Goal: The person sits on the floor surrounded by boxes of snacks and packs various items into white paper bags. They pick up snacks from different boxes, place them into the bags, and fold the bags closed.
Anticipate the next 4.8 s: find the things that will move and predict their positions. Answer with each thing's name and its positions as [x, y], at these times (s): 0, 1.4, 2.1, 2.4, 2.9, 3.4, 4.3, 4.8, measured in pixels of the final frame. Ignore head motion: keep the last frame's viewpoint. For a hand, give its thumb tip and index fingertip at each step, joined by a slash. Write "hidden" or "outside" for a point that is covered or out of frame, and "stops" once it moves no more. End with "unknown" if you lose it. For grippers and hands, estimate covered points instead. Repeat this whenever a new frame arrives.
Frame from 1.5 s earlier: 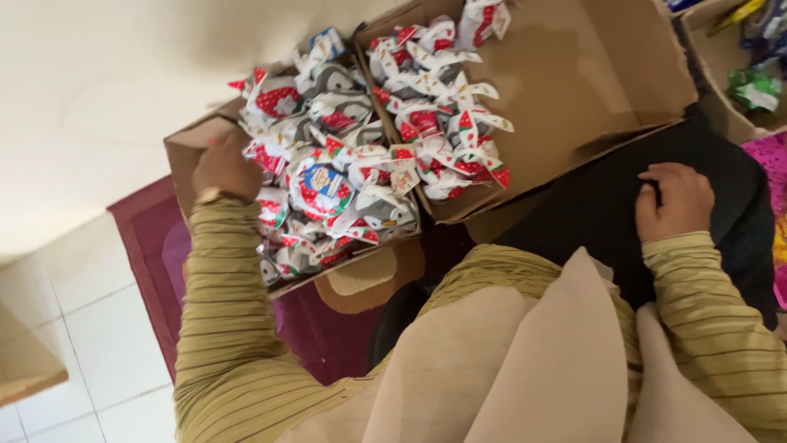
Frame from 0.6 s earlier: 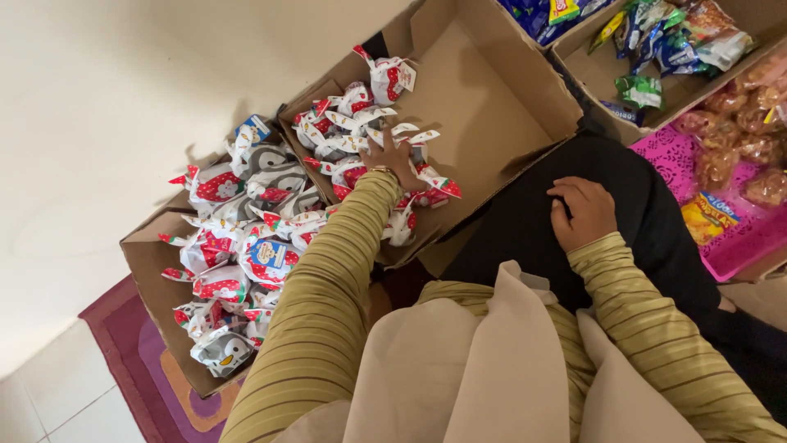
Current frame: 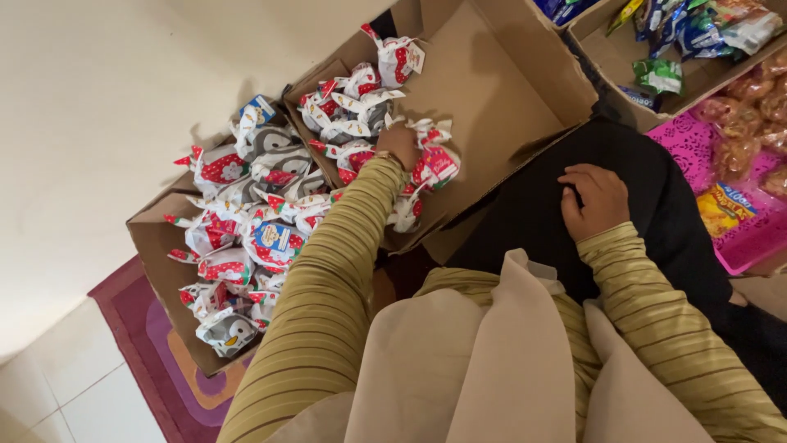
strawberry goodie bag with tag: [397, 59] [397, 59] [397, 59] [400, 59] [440, 114] [398, 146] [176, 207] [164, 190]
red and white goodie bag: [434, 166] hidden [174, 279] stops
penguin goodie bag: [416, 135] [159, 215] [149, 230] stops
left hand: [421, 150]/[416, 143] [170, 263]/[174, 248] [388, 90]/[385, 58] [411, 78]/[389, 36] [428, 107]/[423, 97] [386, 136]/[383, 126] [144, 194]/[141, 185] [179, 215]/[176, 199]

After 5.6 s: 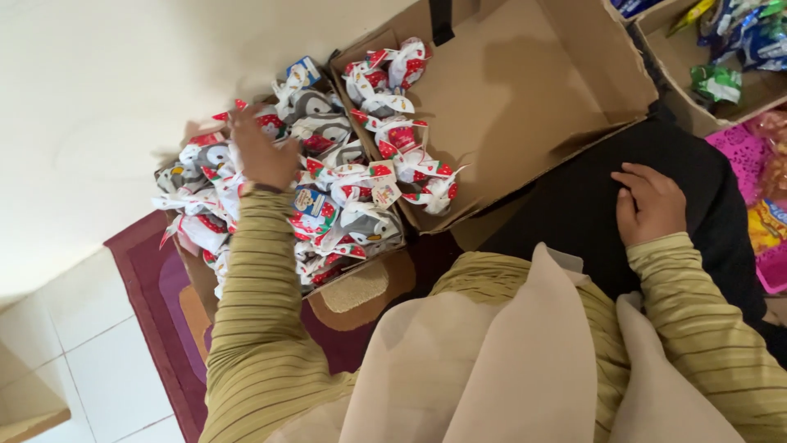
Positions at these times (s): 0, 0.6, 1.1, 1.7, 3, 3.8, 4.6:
strawberry goodie bag: [437, 193] [437, 193] [457, 185] [269, 271] [278, 277] stops
goodie bag with red label: [395, 134] [395, 134] [395, 134] [395, 134] [404, 141] [335, 144] [237, 285]
left hand: [290, 140]/[262, 109] [428, 189]/[424, 159] [444, 179]/[437, 162] [260, 264]/[249, 250] [402, 144]/[396, 113] [315, 126]/[305, 114] [235, 269]/[236, 245]

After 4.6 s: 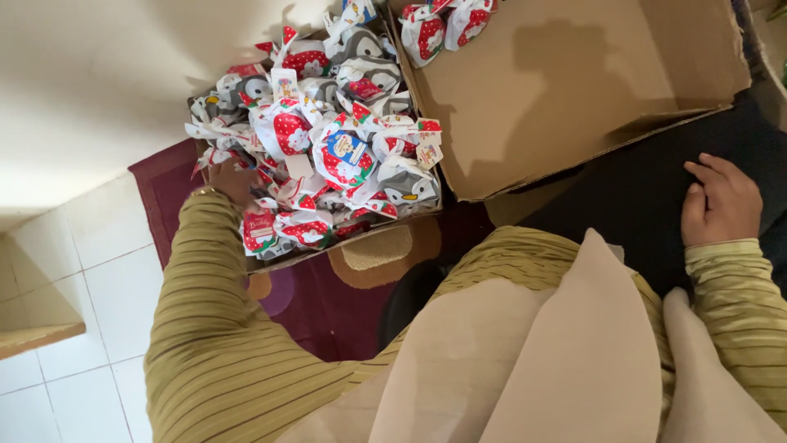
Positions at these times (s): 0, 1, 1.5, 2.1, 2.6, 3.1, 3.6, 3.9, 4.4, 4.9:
pair of strawberry goodie bags: [445, 27] [451, 30] [395, 27] [272, 157] hidden hidden hidden hidden hidden hidden
left hand: [257, 213]/[260, 188] [460, 48]/[448, 23] [385, 18]/[374, 3] [254, 161]/[256, 138] [360, 63]/[364, 10] [693, 315]/[699, 328] [705, 435]/[690, 435] outside outside outside
right hand: [695, 190]/[691, 163] [680, 198]/[670, 176] [683, 202]/[677, 178] [702, 212]/[698, 180] [746, 253]/[742, 233] outside outside outside outside outside

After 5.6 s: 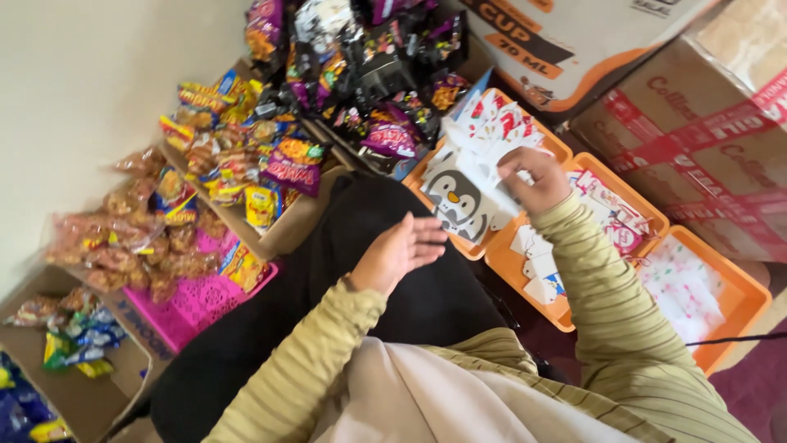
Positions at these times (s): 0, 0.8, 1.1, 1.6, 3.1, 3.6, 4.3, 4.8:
white penguin-print paper bag: [467, 194] [516, 189] [508, 178] [493, 187] [469, 202] [474, 210] [481, 219] [460, 227]
left hand: [408, 212]/[439, 221] [476, 215]/[488, 213] [478, 217]/[486, 199] [444, 162]/[470, 174] [469, 205]/[470, 173] [452, 193]/[475, 153] [474, 199]/[479, 181] [456, 197]/[482, 169]
right hand: [499, 175]/[500, 175] [492, 196]/[491, 202] [493, 194]/[498, 205] [486, 202]/[495, 209] [486, 193]/[500, 196] [488, 197]/[501, 197] [475, 192]/[466, 184] [474, 201]/[463, 201]

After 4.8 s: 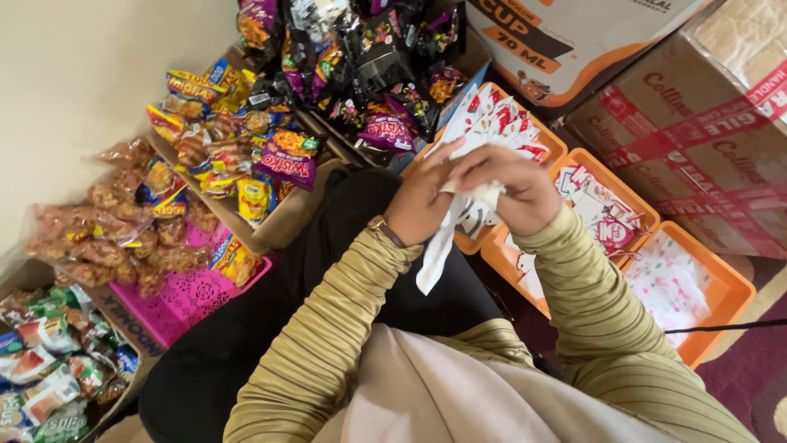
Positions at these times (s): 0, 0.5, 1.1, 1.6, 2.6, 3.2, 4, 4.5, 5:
white penguin-print paper bag: [461, 212] [423, 199] [417, 208] [398, 265] [141, 378] [165, 367] [167, 362] [193, 384] [212, 401]
clear packet of brown crackers: hidden hidden hidden hidden [109, 292] [161, 258] [85, 298] outside outside
left hand: [451, 188]/[478, 160] [416, 180]/[444, 130] [404, 188]/[428, 136] [373, 236]/[419, 198] [98, 390]/[99, 365] [129, 368]/[131, 344] [124, 368]/[120, 341] [143, 394]/[137, 368] [158, 400]/[157, 371]
right hand: [470, 191]/[459, 191] [447, 225]/[425, 209] [434, 223]/[425, 220] [409, 275]/[401, 260] [251, 242]/[250, 235] [217, 245]/[210, 229] [166, 257]/[172, 232] [199, 338]/[166, 327] [247, 378]/[207, 369]

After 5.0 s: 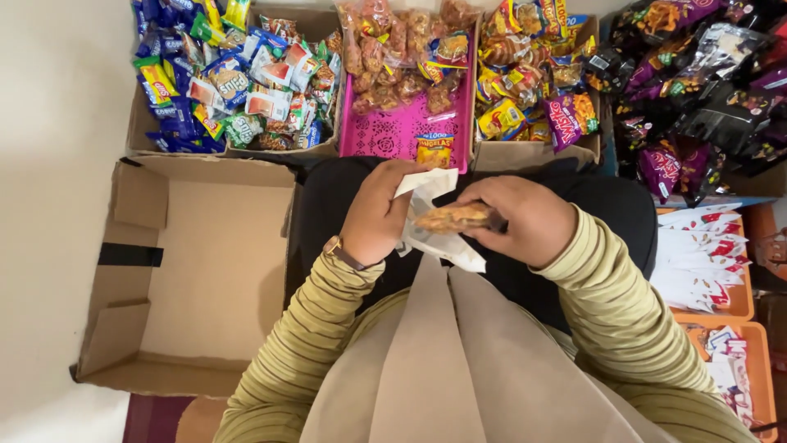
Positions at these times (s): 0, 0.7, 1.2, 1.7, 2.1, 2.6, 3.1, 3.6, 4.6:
white penguin-print paper bag: [433, 221] [422, 243] [412, 263] [392, 236] [391, 181] [402, 179] [394, 196] [391, 203] [386, 208]
white and orange snack sachet strip: [266, 86] [266, 86] [266, 86] [266, 86] [266, 86] [266, 86] [297, 81] [305, 70] [307, 89]
left hand: [406, 184]/[427, 167] [401, 206]/[430, 187] [387, 235]/[412, 208] [371, 207]/[386, 179] [280, 129]/[260, 128] [254, 89]/[181, 75] [311, 100]/[275, 80] [347, 140]/[328, 110] [365, 135]/[361, 128]
right hand: [467, 232]/[461, 198] [424, 255]/[417, 238] [425, 258]/[432, 258] [414, 244]/[386, 235] [390, 207]/[372, 190] [396, 194]/[378, 180] [403, 206]/[381, 185] [392, 207]/[390, 190] [395, 207]/[393, 197]

